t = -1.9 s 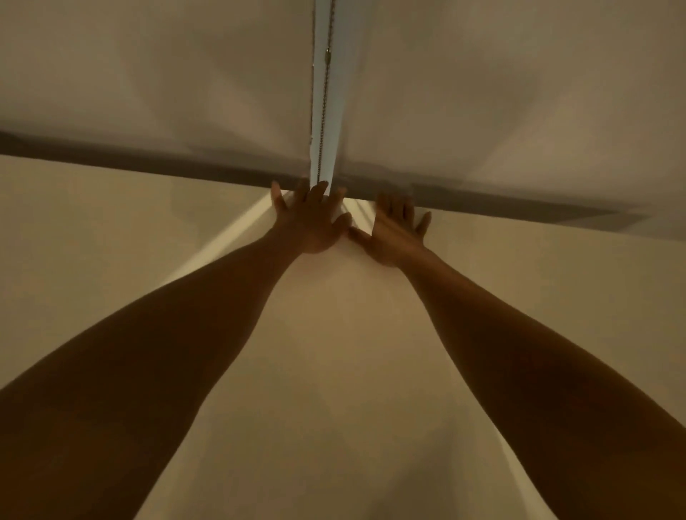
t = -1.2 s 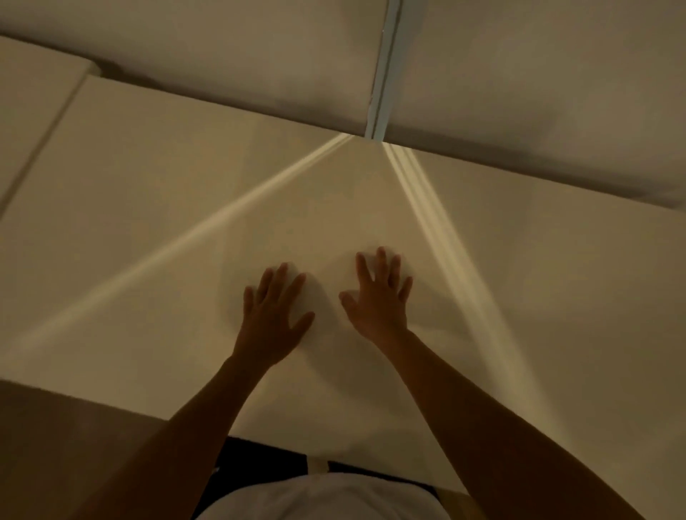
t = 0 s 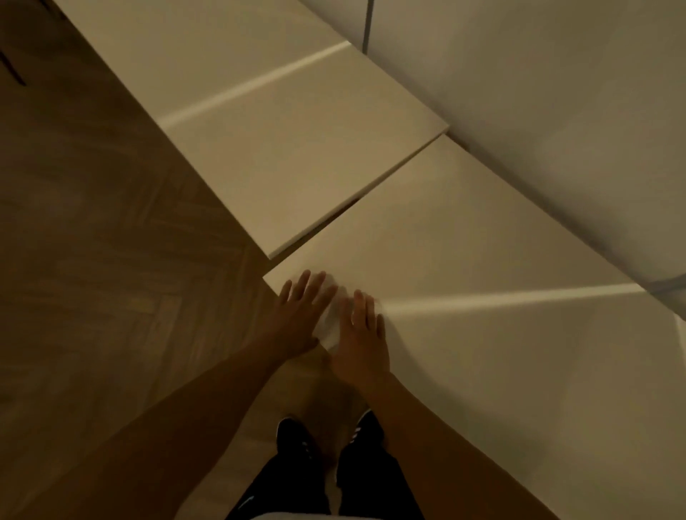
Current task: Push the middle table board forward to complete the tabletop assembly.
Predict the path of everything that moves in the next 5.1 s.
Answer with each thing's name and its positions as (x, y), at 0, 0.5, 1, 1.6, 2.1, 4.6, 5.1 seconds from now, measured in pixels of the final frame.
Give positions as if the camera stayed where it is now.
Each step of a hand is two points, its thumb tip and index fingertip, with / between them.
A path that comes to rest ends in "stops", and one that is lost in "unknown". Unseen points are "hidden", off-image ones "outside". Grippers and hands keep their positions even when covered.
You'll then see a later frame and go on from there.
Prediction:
white rectangular table: (547, 370) (523, 341) (514, 316) (534, 333) (595, 434) hidden hidden
left hand: (318, 338)/(332, 284) (304, 318)/(327, 266) (301, 296)/(334, 248) (321, 302)/(339, 245) (410, 315)/(412, 323) unknown
right hand: (317, 343)/(345, 293) (312, 334)/(343, 275) (309, 318)/(348, 263) (310, 298)/(348, 250) (446, 336)/(433, 334) unknown

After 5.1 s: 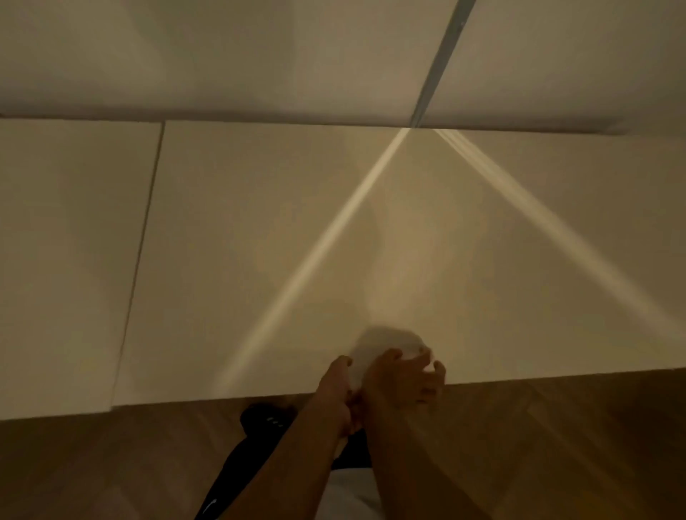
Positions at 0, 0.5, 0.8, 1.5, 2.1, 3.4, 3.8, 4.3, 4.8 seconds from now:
white rectangular table: hidden (429, 261) (429, 261) (394, 233) (354, 245) (344, 263) (343, 292) (361, 277) (351, 265)

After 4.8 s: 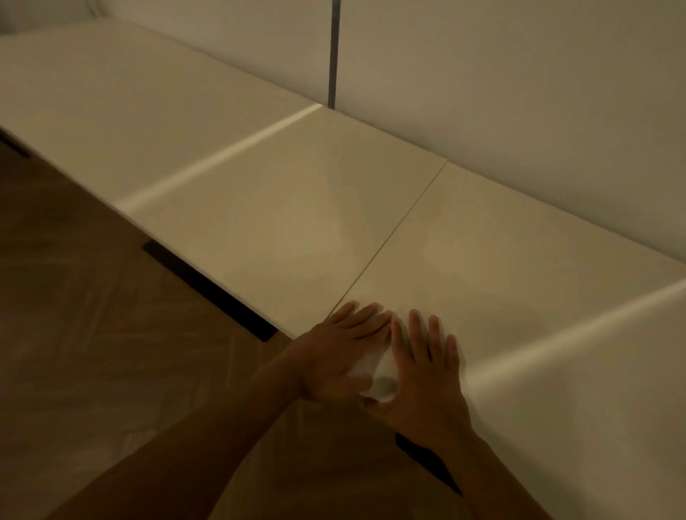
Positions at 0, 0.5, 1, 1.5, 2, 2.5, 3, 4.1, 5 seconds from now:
white rectangular table: (573, 381) (539, 359) (564, 362) (616, 391) (616, 391) (616, 391) (616, 391) outside outside
left hand: (381, 375)/(390, 320) (376, 354)/(384, 322) (380, 347)/(381, 323) (383, 347)/(381, 325) (580, 443)/(572, 419) outside outside outside outside
right hand: (358, 392)/(397, 322) (357, 392)/(394, 325) (353, 388)/(391, 316) (412, 356)/(421, 323) (610, 457)/(605, 446) outside unknown

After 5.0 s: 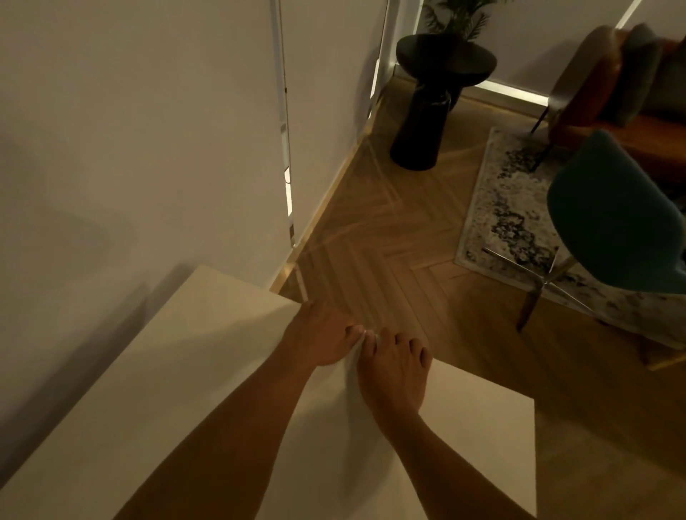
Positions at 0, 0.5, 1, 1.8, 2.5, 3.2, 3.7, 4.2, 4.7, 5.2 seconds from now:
white rectangular table: (263, 445) (256, 457) (246, 464) (258, 467) outside outside outside outside outside hidden
left hand: (359, 323)/(343, 332) (358, 323)/(344, 333) (350, 319)/(335, 329) (324, 320)/(298, 301) (299, 351)/(290, 308) outside unknown
right hand: (376, 334)/(379, 349) (368, 338)/(368, 348) (359, 332)/(362, 343) (363, 331)/(361, 341) (329, 347)/(347, 316) outside unknown

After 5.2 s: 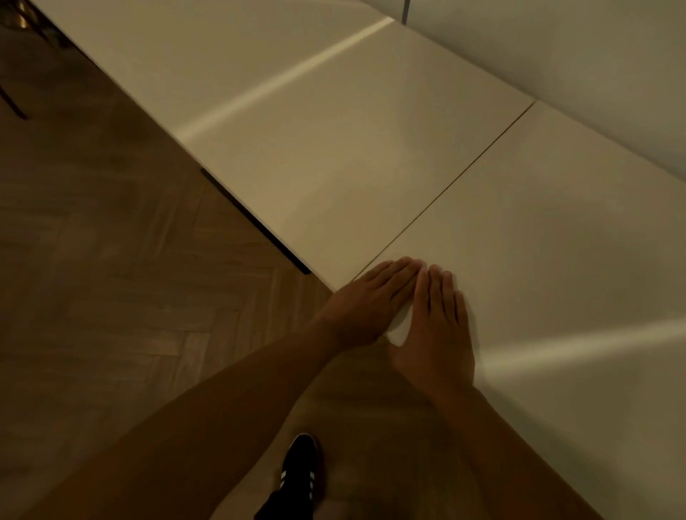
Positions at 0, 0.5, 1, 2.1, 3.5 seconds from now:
white rectangular table: (584, 348) (637, 374) (658, 392) (630, 385) (623, 357)
left hand: (394, 308)/(418, 270) (394, 333)/(412, 276) (373, 303)/(368, 325) (319, 246)/(331, 265) (322, 256)/(330, 276)
right hand: (381, 336)/(430, 271) (393, 324)/(426, 271) (404, 320)/(435, 280) (401, 321)/(432, 289) (344, 298)/(376, 252)

